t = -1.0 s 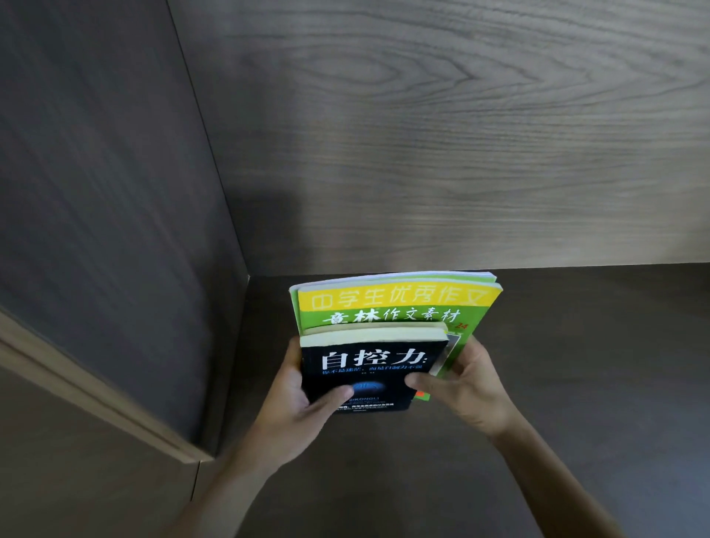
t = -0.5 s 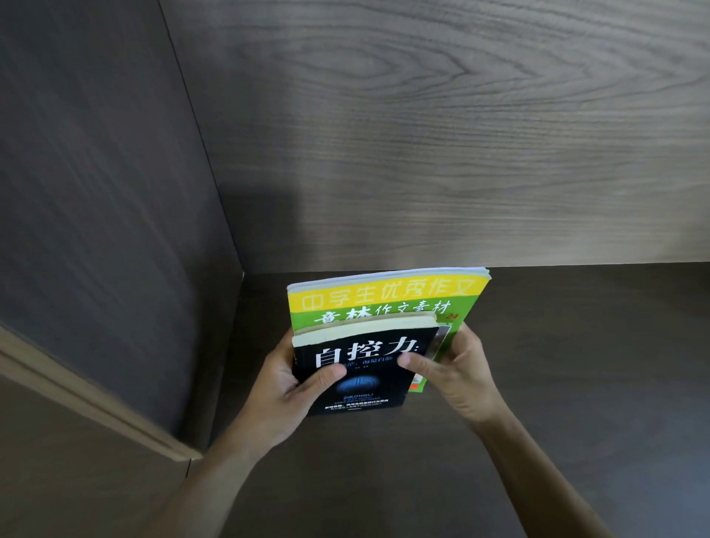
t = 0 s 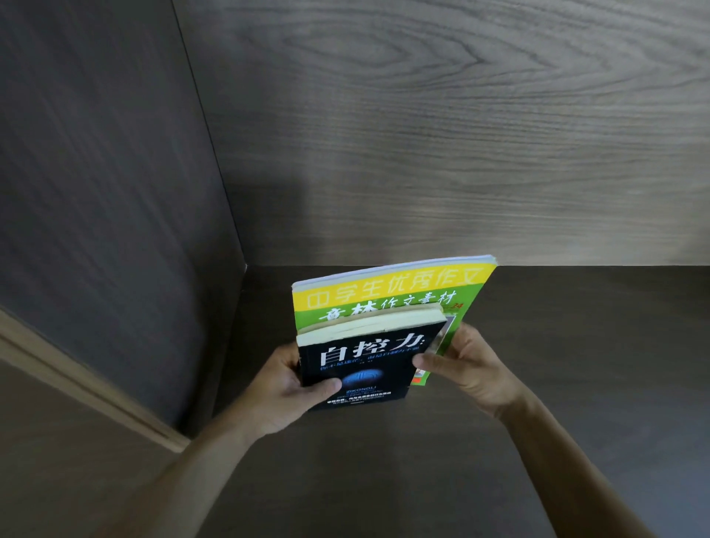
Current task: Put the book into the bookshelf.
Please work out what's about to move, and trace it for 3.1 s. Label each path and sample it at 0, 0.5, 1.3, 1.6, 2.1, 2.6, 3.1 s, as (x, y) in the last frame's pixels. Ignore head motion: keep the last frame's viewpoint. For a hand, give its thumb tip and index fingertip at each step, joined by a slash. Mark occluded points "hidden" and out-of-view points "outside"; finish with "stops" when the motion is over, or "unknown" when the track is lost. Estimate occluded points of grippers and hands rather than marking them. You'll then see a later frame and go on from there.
stack of books and magazines: (380, 333) (344, 304) (311, 299) (249, 302) (200, 313) (202, 309) (202, 316)
left hand: (336, 384)/(344, 361) (340, 373)/(337, 341) (313, 367)/(302, 332) (258, 373)/(243, 345) (215, 379)/(209, 351) (145, 397)/(202, 416) (158, 416)/(206, 370)
right hand: (411, 360)/(402, 326) (380, 294)/(371, 289) (339, 280)/(330, 274) (277, 283)/(254, 283) (234, 268)/(217, 276) (247, 272)/(224, 279) (246, 277)/(227, 273)

